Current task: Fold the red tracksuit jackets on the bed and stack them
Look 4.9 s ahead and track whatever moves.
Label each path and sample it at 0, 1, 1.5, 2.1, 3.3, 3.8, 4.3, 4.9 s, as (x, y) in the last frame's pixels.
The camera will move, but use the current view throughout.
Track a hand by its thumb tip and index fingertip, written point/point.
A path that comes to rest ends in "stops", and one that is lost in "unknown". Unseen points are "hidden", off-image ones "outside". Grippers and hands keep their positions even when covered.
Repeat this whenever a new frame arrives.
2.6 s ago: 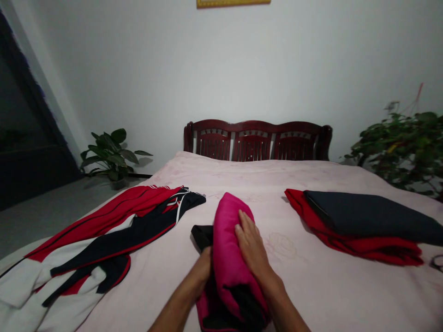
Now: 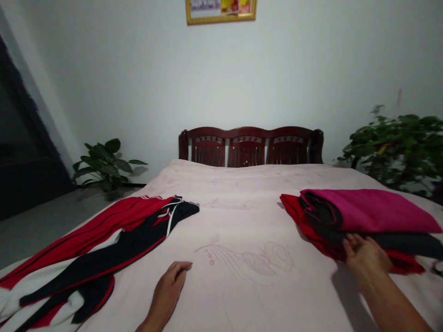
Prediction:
red tracksuit jacket with navy sleeves: (97, 235) (76, 248) (135, 224) (189, 229) stops
left hand: (186, 271)/(191, 267) (59, 271)/(51, 270) (143, 200)/(151, 205) (189, 268)/(193, 248) (189, 272)/(194, 253) (188, 273)/(195, 254) (187, 274)/(196, 259) (184, 278)/(196, 260)
right hand: (348, 236)/(357, 229) (277, 263)/(276, 256) (278, 262)/(277, 256) (282, 257)/(283, 254) (278, 260)/(275, 256) stops

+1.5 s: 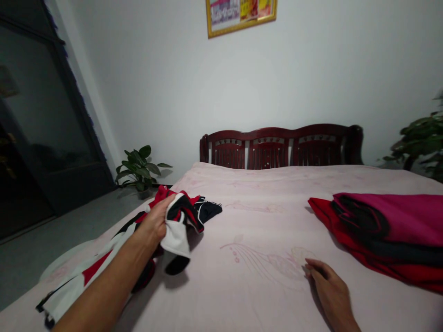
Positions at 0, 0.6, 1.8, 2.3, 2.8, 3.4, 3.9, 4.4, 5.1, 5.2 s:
red tracksuit jacket with navy sleeves: (173, 217) (215, 226) stops
left hand: (180, 197)/(185, 201) (217, 261)/(219, 244) (216, 265)/(220, 249) (215, 267)/(221, 250) (215, 267)/(222, 255) stops

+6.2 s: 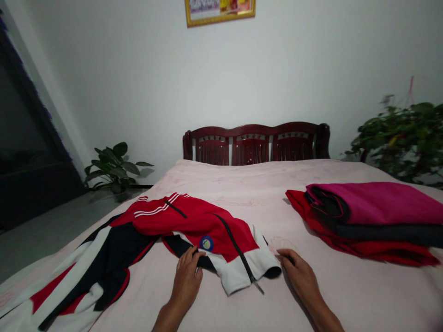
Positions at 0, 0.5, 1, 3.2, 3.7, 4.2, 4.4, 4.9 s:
red tracksuit jacket with navy sleeves: (197, 222) (197, 222) (198, 223) (230, 237) (223, 240) (249, 261) (254, 268) (242, 271)
left hand: (195, 269)/(204, 254) (195, 269)/(205, 255) (195, 266)/(203, 256) (176, 238)/(176, 227) unknown
right hand: (282, 256)/(278, 253) (280, 255)/(277, 253) (278, 283)/(265, 248) outside/(304, 327) (275, 225)/(279, 215) (339, 273)/(334, 271) (286, 213)/(281, 214) (247, 256)/(232, 252)

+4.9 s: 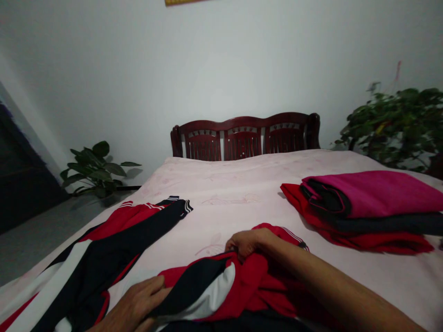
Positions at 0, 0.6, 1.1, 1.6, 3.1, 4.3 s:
red tracksuit jacket with navy sleeves: (239, 281) (234, 277) (234, 277) (232, 279) (240, 254) (235, 253)
left hand: (154, 315)/(175, 293) (167, 248)/(173, 243) (169, 258)/(175, 256) (166, 249)/(170, 247) (163, 244)/(157, 229) (170, 259)/(168, 244)
right hand: (244, 262)/(227, 258) (264, 278)/(273, 284) (238, 230)/(241, 226) unknown

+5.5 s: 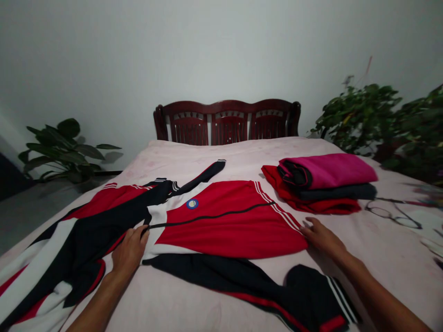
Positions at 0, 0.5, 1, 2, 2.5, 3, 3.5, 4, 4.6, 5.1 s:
red tracksuit jacket with navy sleeves: (220, 221) (220, 224) (224, 216) (219, 209) (215, 213) (219, 217) (217, 212) (218, 214) (219, 215) (220, 217)
left hand: (147, 231)/(146, 226) (162, 277)/(169, 262) (165, 216)/(166, 219) (164, 203)/(162, 209) (167, 221)/(165, 222) unknown

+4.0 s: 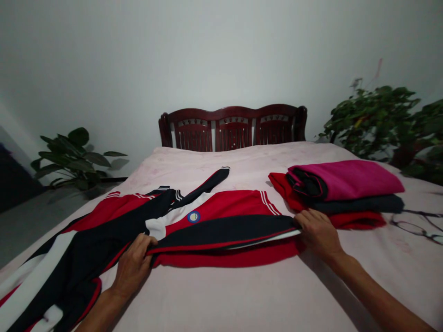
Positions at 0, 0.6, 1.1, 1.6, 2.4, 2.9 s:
red tracksuit jacket with navy sleeves: (223, 229) (224, 231) (225, 231) (226, 234) (237, 260) (233, 254)
left hand: (149, 254)/(156, 250) (145, 257)/(158, 250) (182, 249)/(181, 239) (165, 253)/(166, 249) (181, 252)/(182, 250) (195, 222)/(195, 211)
right hand: (301, 226)/(297, 229) (299, 224)/(292, 216) (276, 227)/(276, 218) (277, 226)/(279, 220) (288, 234)/(289, 227) (251, 228)/(252, 214)

